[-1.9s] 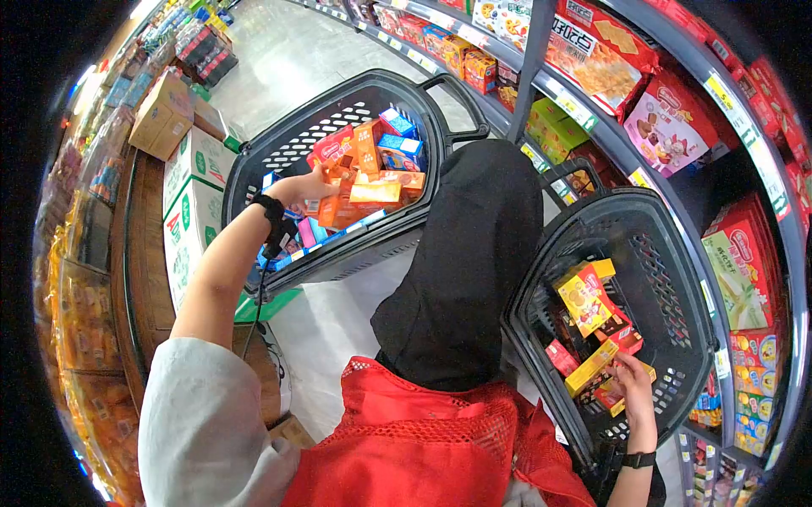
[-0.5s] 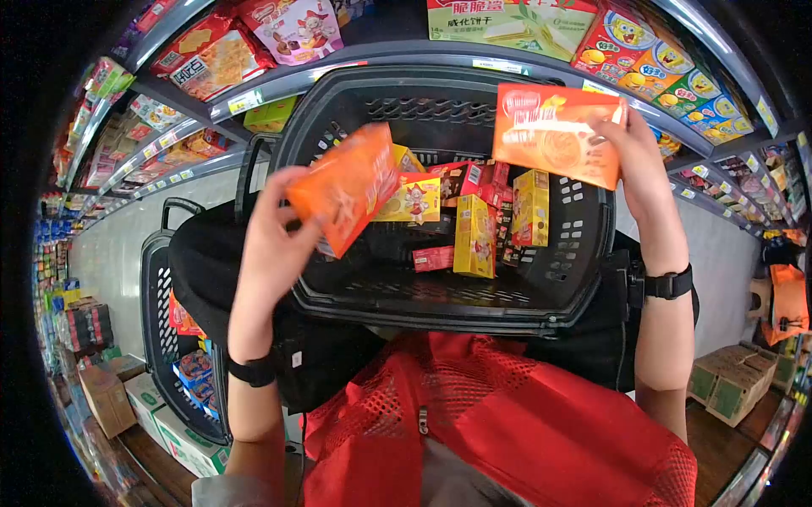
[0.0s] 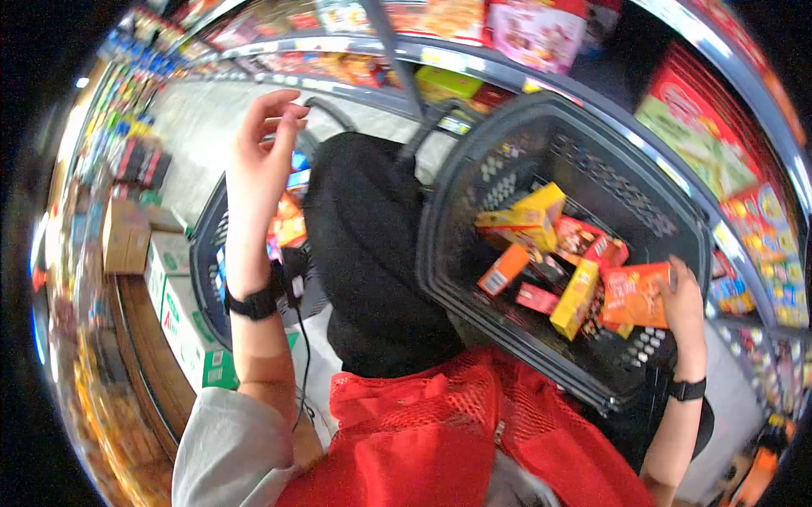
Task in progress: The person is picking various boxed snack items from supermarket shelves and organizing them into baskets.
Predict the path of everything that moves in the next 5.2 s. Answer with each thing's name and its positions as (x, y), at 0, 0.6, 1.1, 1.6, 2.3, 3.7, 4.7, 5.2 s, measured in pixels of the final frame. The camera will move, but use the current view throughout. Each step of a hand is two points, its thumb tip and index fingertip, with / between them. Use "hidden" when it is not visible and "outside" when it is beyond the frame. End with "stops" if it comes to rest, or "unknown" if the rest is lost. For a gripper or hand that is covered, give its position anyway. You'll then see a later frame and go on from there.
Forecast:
orange wafer box: (637, 294) (612, 285) (629, 284) stops
blue biscuit box: hidden hidden hidden hidden (258, 84) (226, 178) hidden hidden
orange wafer box: hidden hidden hidden hidden outside (598, 261) (568, 286) (568, 286)
left hand: (293, 112)/(296, 96) (309, 249)/(330, 210) (286, 261)/(303, 221) (301, 242)/(308, 204) (149, 126)/(186, 80) (208, 203)/(214, 191) (441, 14)/outside (595, 128)/(604, 113)
right hand: (663, 280)/(673, 257) (621, 269)/(622, 240) (695, 224)/(710, 192) unknown

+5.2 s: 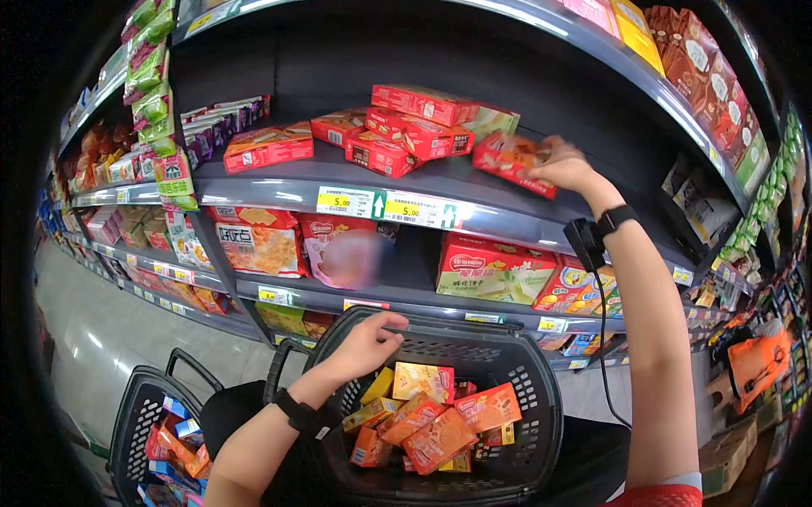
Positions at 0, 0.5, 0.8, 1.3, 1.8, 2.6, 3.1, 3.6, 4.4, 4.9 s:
red chocolate wafer box: (515, 165) (420, 348) (396, 391) (364, 400) stops
red and yellow wafer box: (422, 103) (422, 103) (422, 103) (434, 76) (397, 337) (378, 448) stops
red wafer box: (419, 132) (419, 132) (419, 132) (423, 123) (451, 378) (445, 367) stops
pair of green and red wafer boxes: (491, 122) (491, 122) (491, 122) (491, 122) (491, 122) (468, 124) (482, 132) (518, 325) (426, 416) (426, 416)
left hand: (399, 341)/(403, 323) (407, 344)/(407, 320) (401, 385)/(392, 353) (382, 329)/(381, 305) (371, 337)/(363, 309) (379, 321)/(381, 305) (388, 331)/(393, 317) (409, 361)/(415, 327) (359, 488)/(369, 462) unknown
right hand: (519, 183)/(540, 155) (451, 374)/(443, 316) (455, 96)/(479, 118) (477, 93)/(455, 105) (484, 363)/(482, 352) (490, 128)/(490, 85) (480, 136)/(476, 116) (515, 326)/(525, 305) outside/(552, 497) unknown

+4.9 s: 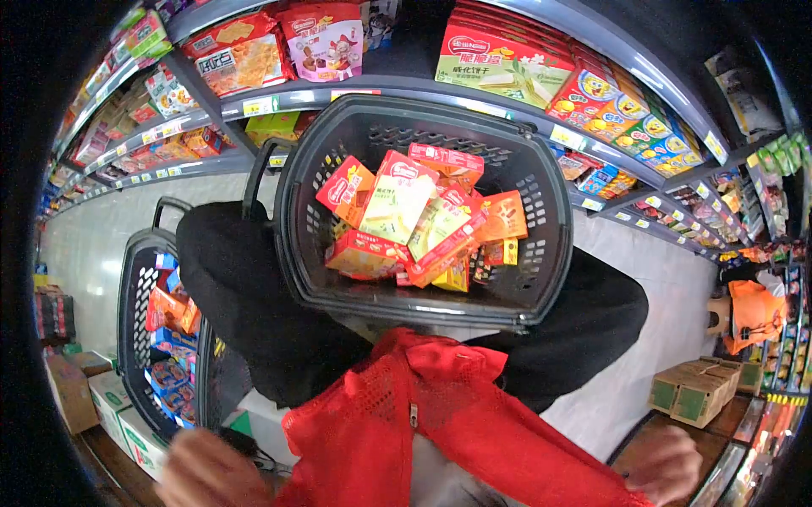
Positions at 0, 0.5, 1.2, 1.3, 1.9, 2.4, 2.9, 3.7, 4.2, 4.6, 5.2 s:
red chocolate wafer box: outside outside outside outside outside (435, 183) (441, 267) stops
red chocolate wafer box: outside outside outside outside outside outside outside (523, 113) (531, 187) (531, 187) hidden
red chocolate wafer box: outside outside outside outside outside outside outside outside outside outside (483, 196)

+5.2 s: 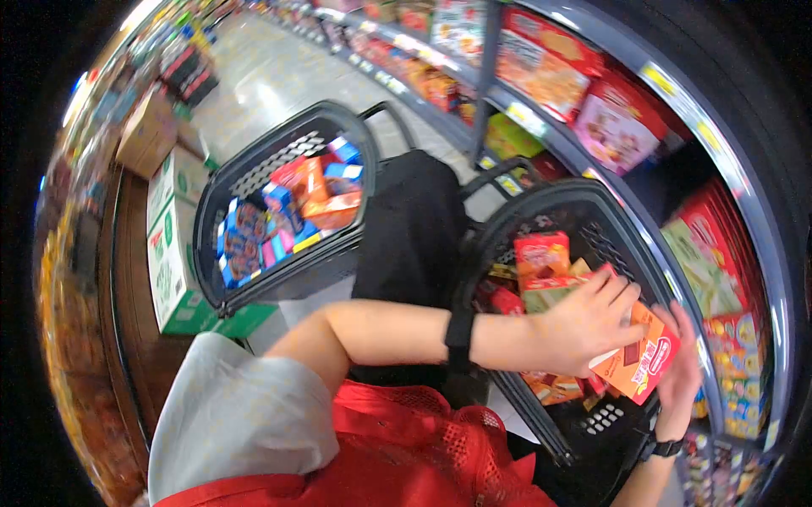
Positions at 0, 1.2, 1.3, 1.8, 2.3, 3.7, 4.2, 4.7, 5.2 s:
red chocolate wafer box: (634, 354) (608, 343) (608, 343) (608, 343) (608, 343) (608, 343) (608, 343) (608, 343) hidden
red chocolate wafer box: (292, 176) (292, 176) (243, 229) (234, 198) (603, 207) (621, 329) hidden hidden hidden
red chocolate wafer box: hidden hidden hidden (250, 242) (250, 242) (664, 301) (626, 298) stops
orange wafer box: (315, 180) (315, 180) (315, 180) (315, 180) (315, 180) (315, 180) (274, 239) (271, 204) (659, 255)
blue biscuit box: hidden hidden (262, 285) (295, 313) stops
left hand: (605, 360)/(643, 326) (279, 246)/(282, 237) (269, 219)/(264, 210) (246, 199)/(235, 179) (272, 197)/(271, 192) (328, 207)/(330, 203) (263, 238)/(260, 234) (255, 205)/(261, 207) (326, 159)/(325, 169)
right hand: (689, 337)/(668, 304) (632, 271)/(630, 260) (631, 272)/(629, 260) (566, 226)/(559, 197) (628, 221)/(638, 208) (689, 311)/(689, 304) (676, 333)/(682, 314) (644, 286)/(653, 250) (706, 279)/(713, 251)

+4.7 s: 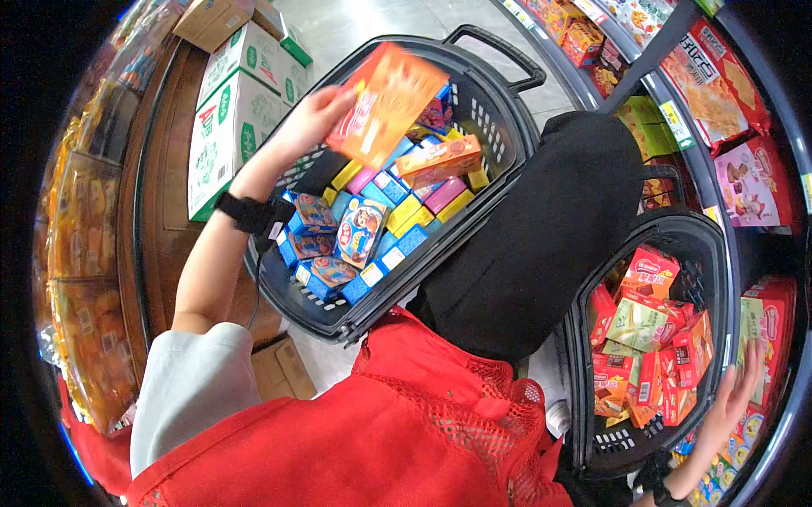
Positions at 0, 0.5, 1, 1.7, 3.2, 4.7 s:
orange wafer box: (386, 104) (757, 354) (613, 396) stops
orange wafer box: (439, 161) (439, 161) (422, 115) (717, 351) (655, 341) (655, 341)
pink and blue biscuit box: (435, 108) (435, 108) (435, 108) (435, 108) (435, 108) (398, 172)
blue biscuit box: (360, 232) (360, 232) (360, 232) (360, 232) (367, 242) (359, 258)
left hand: (356, 100)/(361, 104) (488, 74)/(477, 85) (396, 119)/(394, 108) (615, 62)/(623, 36) (371, 202)/(374, 180) (384, 195)/(394, 167)
right hand: (731, 366)/(750, 338) (772, 397)/(784, 374) (685, 417)/(701, 401) (730, 397)/(750, 388) (724, 319)/(733, 290) (708, 394)/(721, 371)

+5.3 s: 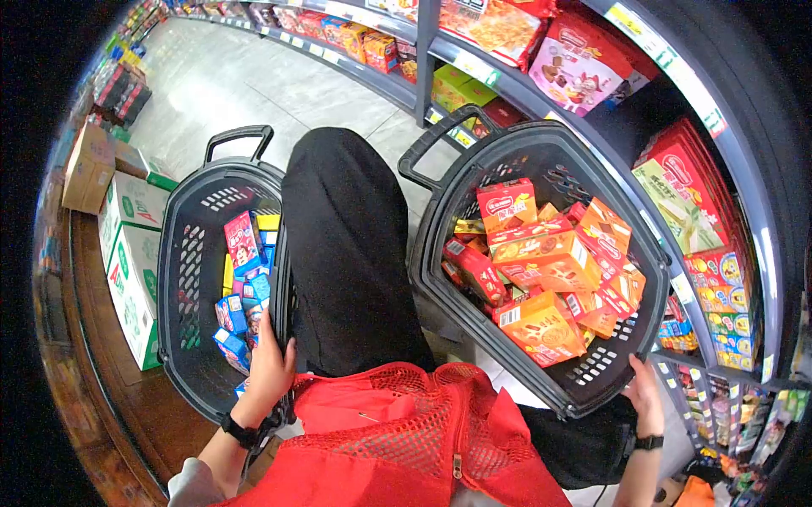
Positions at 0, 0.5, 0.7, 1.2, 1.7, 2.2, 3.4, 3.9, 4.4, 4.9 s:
black shopping basket: (543, 264) (542, 265) (542, 267) (545, 272) (569, 295) (548, 259) (410, 145) stops
black shopping basket: (226, 289) (239, 266) (233, 245) (241, 205) (316, 293) (333, 393) (433, 439) (485, 418) (520, 319) (591, 295)
left hand: (289, 343)/(262, 306) (305, 264)/(275, 236) (305, 220)/(281, 198) (258, 332)/(235, 312) (346, 393)/(323, 392) (398, 420)/(393, 418) (484, 470)/(483, 459) (536, 403)/(534, 402) (590, 299)/(588, 294) (634, 312)/(621, 294)
right hand: (636, 356)/(633, 356) (630, 358)/(622, 354) (624, 361)/(614, 354) (620, 361)/(609, 353) (612, 355)/(604, 351) (588, 303)/(576, 299) (621, 308)/(603, 272) (699, 333)/(691, 305) (667, 316)/(658, 294) (644, 304)/(638, 277)

